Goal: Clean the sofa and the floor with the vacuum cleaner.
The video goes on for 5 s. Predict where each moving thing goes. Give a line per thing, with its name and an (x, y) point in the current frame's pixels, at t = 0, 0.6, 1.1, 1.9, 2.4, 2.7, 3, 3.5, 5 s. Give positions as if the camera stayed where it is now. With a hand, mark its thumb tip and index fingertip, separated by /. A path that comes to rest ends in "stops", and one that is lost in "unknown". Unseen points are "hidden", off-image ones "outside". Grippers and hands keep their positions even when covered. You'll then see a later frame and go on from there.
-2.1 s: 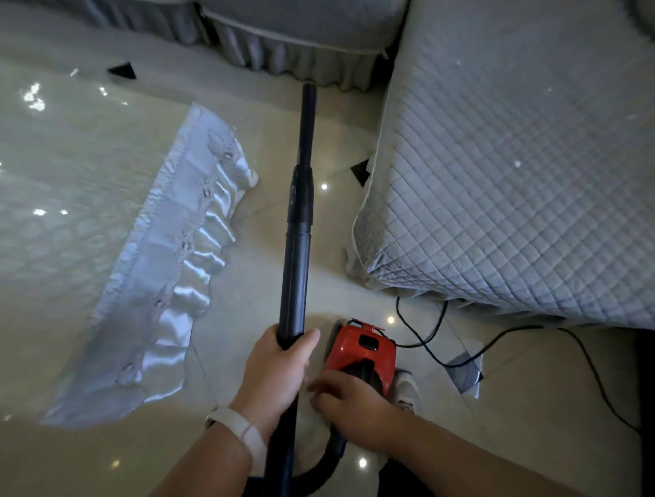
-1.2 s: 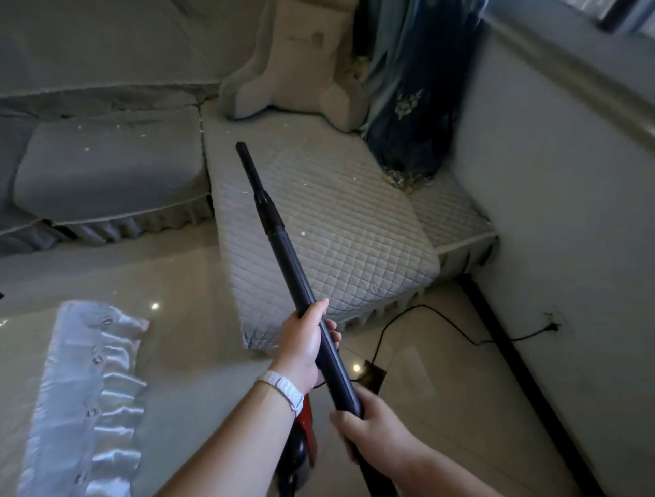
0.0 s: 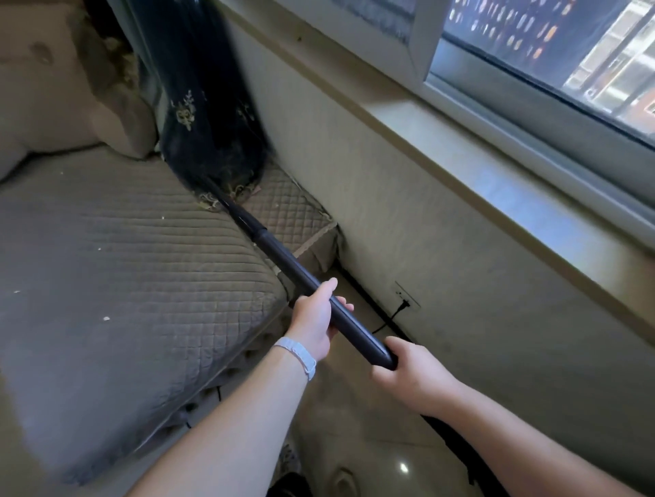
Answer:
black vacuum wand with crevice nozzle: (302, 279) (271, 258) (296, 263) (313, 274) (299, 267) (290, 263) (285, 259) (275, 250) (50, 242)
left hand: (336, 283)/(333, 292) (300, 263)/(300, 271) (321, 269)/(321, 275) (334, 276)/(336, 282) (318, 271)/(320, 275) (308, 266)/(309, 271) (303, 261)/(304, 267) (294, 254)/(294, 260) (104, 241)/(104, 246)
right hand: (375, 368)/(390, 368) (321, 311)/(333, 310) (337, 308)/(338, 299) (353, 310)/(358, 311) (335, 304)/(340, 307) (322, 298)/(329, 301) (315, 292)/(321, 295) (304, 283)/(310, 287) (161, 298)/(175, 287)

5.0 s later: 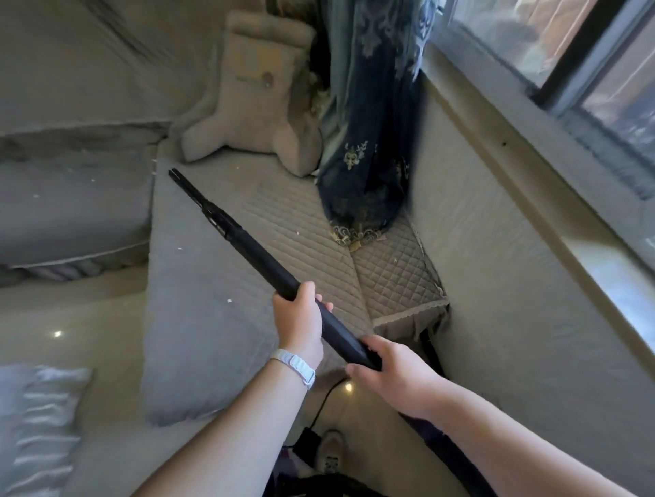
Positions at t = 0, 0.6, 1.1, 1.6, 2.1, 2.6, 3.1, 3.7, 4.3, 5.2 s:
black vacuum wand with crevice nozzle: (278, 277) (83, 469) outside outside outside outside outside outside outside (60, 105)
left hand: (310, 288)/(302, 286) (155, 448)/(159, 440) outside outside outside outside outside outside outside (68, 118)/(68, 120)
right hand: (345, 365)/(351, 355) outside outside outside outside outside outside outside outside (23, 132)/(29, 139)

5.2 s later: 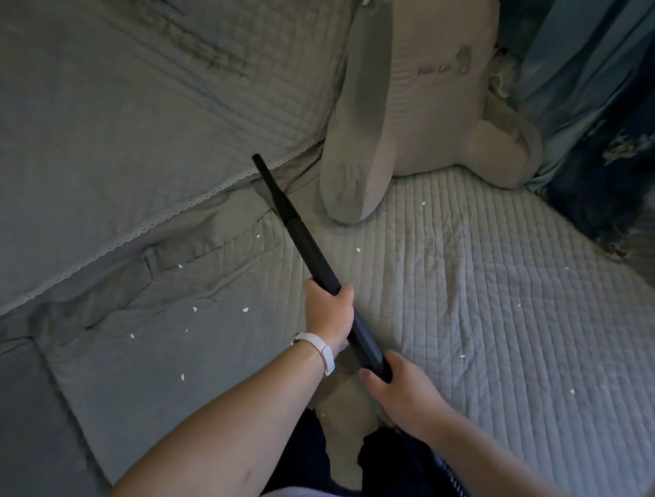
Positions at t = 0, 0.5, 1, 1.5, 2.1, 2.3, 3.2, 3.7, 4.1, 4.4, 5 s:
black vacuum wand with crevice nozzle: (318, 266) (349, 316) (373, 330) (369, 328) (354, 314) (349, 311) (331, 284) (325, 276) (312, 259) (280, 248) (159, 272)
left hand: (346, 284)/(332, 283) (364, 320)/(349, 318) (386, 337)/(371, 334) (380, 333)/(366, 332) (366, 321)/(351, 319) (360, 314)/(347, 314) (344, 289)/(331, 290) (337, 282)/(326, 282) (328, 266)/(317, 263) (302, 259)/(291, 253) (211, 284)/(195, 282)
right hand: (359, 370)/(369, 375) (387, 396)/(392, 400) (414, 403)/(418, 407) (410, 395)/(414, 401) (389, 381)/(393, 386) (382, 375)/(385, 379) (361, 342)/(367, 348) (355, 334)/(361, 341) (347, 330)/(356, 336) (325, 339)/(334, 342) (249, 404)/(259, 398)

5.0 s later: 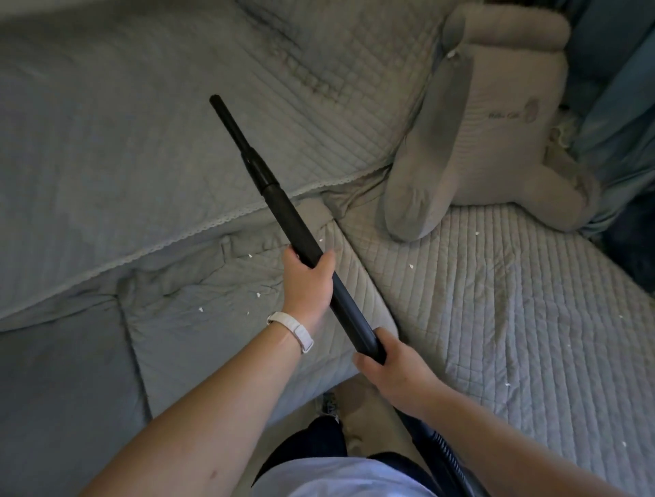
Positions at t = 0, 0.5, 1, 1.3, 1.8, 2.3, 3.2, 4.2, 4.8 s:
black vacuum wand with crevice nozzle: (297, 234) (234, 353) (92, 472) outside outside outside outside (213, 420) (217, 421)
left hand: (332, 251)/(319, 247) (276, 357)/(262, 355) (150, 459)/(141, 454) outside outside outside outside (236, 419)/(226, 420) (237, 419)/(228, 418)
right hand: (352, 354)/(359, 351) (325, 492)/(335, 481) outside outside outside outside outside outside outside

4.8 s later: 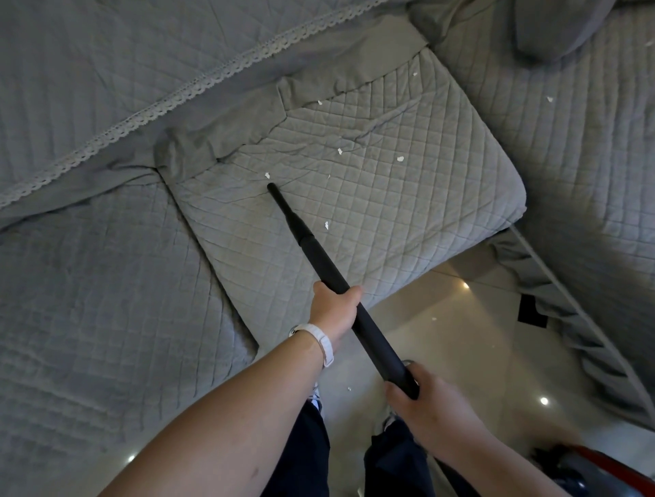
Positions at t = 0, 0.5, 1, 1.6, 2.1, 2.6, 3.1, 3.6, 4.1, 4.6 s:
black vacuum wand with crevice nozzle: (337, 284) (334, 277) (365, 276) (400, 284) (406, 256) (433, 266) (475, 284) (483, 272) (420, 214) (377, 182)
left hand: (359, 284)/(340, 287) (358, 279)/(339, 280) (387, 280)/(369, 278) (421, 291)/(402, 287) (424, 263)/(405, 260) (451, 272)/(429, 269) (490, 293)/(467, 286) (492, 277)/(470, 274) (431, 220)/(415, 222) (392, 192)/(381, 196)
right hand: (388, 385)/(396, 392) (383, 372)/(395, 387) (413, 382)/(420, 391) (448, 394)/(455, 408) (446, 355)/(452, 371) (474, 369)/(478, 381) (509, 397)/(512, 414) (528, 375)/(532, 386) (467, 302)/(474, 313) (412, 255)/(421, 268)

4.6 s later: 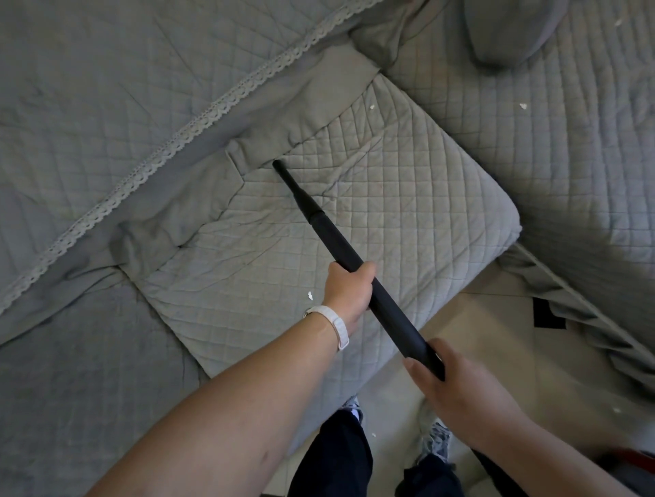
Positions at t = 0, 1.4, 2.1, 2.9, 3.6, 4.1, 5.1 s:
black vacuum wand with crevice nozzle: (352, 262) (470, 198) (448, 251) (453, 417) (463, 461) (457, 454) outside
left hand: (372, 265)/(361, 267) (485, 210)/(462, 206) (472, 257)/(442, 252) (483, 422)/(454, 409) (491, 461)/(461, 450) (485, 457)/(456, 441) outside
right hand: (407, 358)/(420, 369) (525, 286)/(533, 301) (548, 347)/(559, 349) outside outside outside outside

